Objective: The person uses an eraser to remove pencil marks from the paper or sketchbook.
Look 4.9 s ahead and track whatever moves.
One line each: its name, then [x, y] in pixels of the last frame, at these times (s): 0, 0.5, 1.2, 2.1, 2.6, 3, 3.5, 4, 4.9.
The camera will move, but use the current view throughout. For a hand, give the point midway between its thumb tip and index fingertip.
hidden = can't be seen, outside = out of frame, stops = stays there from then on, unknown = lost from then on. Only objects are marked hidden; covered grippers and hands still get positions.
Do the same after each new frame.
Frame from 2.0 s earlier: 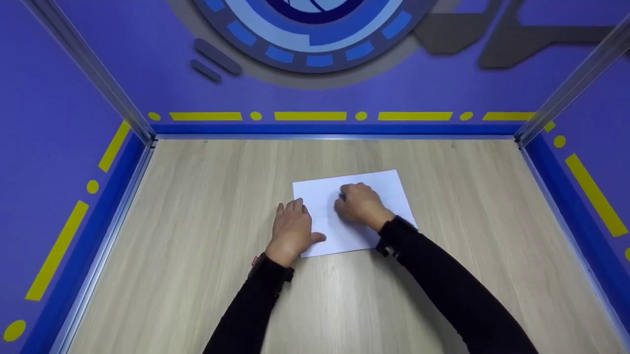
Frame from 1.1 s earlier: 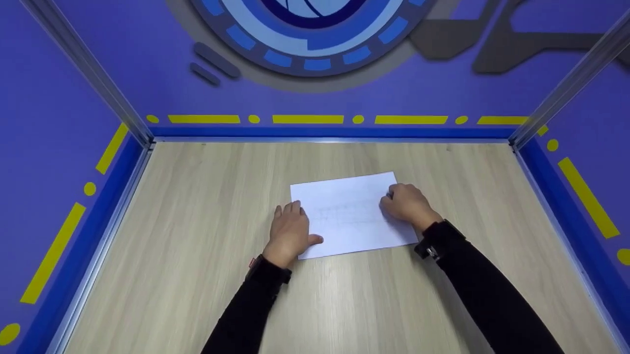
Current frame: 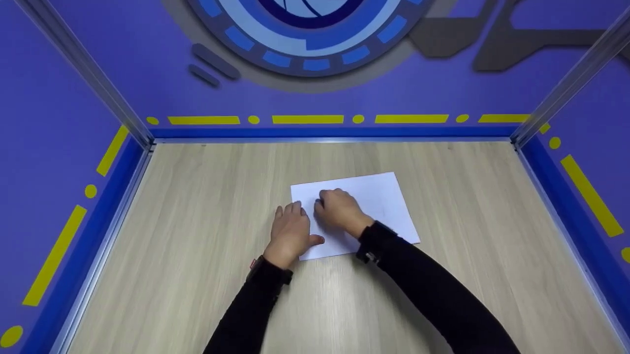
small dark eraser: [321, 202] [342, 198] [392, 194] [355, 201] [314, 205] [325, 202] [389, 197] [394, 197] [327, 206]
right hand: [326, 210] [346, 207] [395, 205] [358, 209] [320, 216] [329, 216] [390, 209] [395, 209] [330, 218]

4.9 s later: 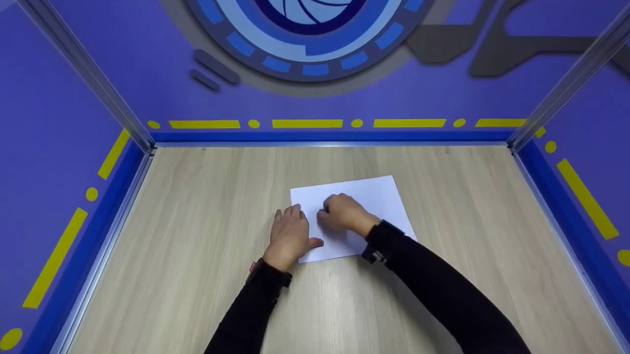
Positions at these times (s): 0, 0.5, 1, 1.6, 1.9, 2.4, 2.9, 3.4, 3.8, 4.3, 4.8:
small dark eraser: [326, 208] [320, 208] [371, 204] [406, 206] [400, 205] [339, 207] [318, 207] [355, 204] [391, 203] [395, 204] [363, 204]
right hand: [329, 221] [325, 221] [374, 217] [409, 218] [400, 216] [342, 218] [325, 219] [360, 215] [394, 215] [398, 215] [364, 214]

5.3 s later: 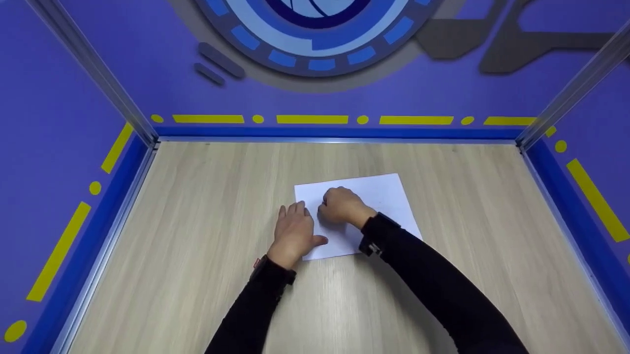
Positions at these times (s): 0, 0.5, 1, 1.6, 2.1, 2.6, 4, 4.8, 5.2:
small dark eraser: [325, 203] [353, 200] [403, 200] [392, 199] [345, 200] [323, 202] [379, 199] [351, 202] [394, 201]
right hand: [330, 215] [359, 213] [404, 214] [390, 213] [347, 212] [329, 214] [380, 211] [354, 216] [395, 211]

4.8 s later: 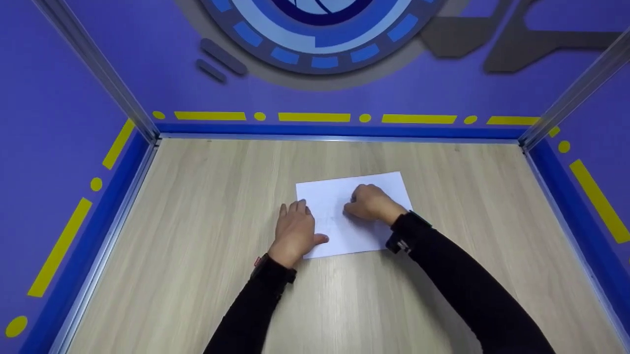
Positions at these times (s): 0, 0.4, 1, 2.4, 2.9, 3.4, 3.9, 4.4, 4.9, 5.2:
small dark eraser: [352, 201] [396, 200] [408, 200] [320, 208] [370, 206] [405, 207] [404, 206] [340, 206] [331, 207] [368, 205]
right hand: [355, 214] [396, 210] [408, 213] [324, 223] [373, 219] [408, 219] [406, 220] [344, 220] [333, 219] [369, 218]

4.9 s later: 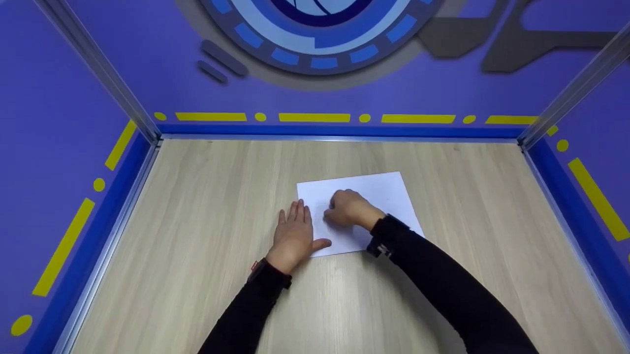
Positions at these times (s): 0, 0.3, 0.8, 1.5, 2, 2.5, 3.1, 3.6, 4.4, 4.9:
small dark eraser: [332, 206] [368, 204] [409, 205] [357, 204] [326, 205] [369, 202] [411, 203] [391, 201] [320, 208] [362, 209]
right hand: [334, 219] [369, 217] [413, 218] [362, 216] [328, 217] [373, 216] [415, 216] [395, 212] [324, 224] [367, 221]

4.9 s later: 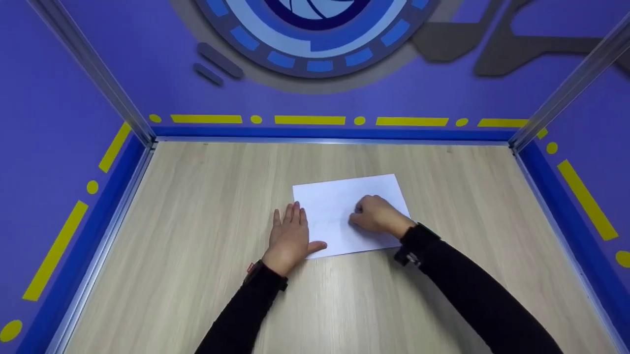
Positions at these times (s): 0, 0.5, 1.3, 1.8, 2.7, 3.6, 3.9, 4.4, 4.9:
small dark eraser: [357, 210] [409, 213] [377, 209] [322, 214] [408, 215] [355, 213] [322, 218] [330, 218] [404, 215]
right hand: [362, 222] [411, 224] [380, 220] [326, 226] [410, 226] [359, 225] [326, 230] [332, 231] [405, 226]

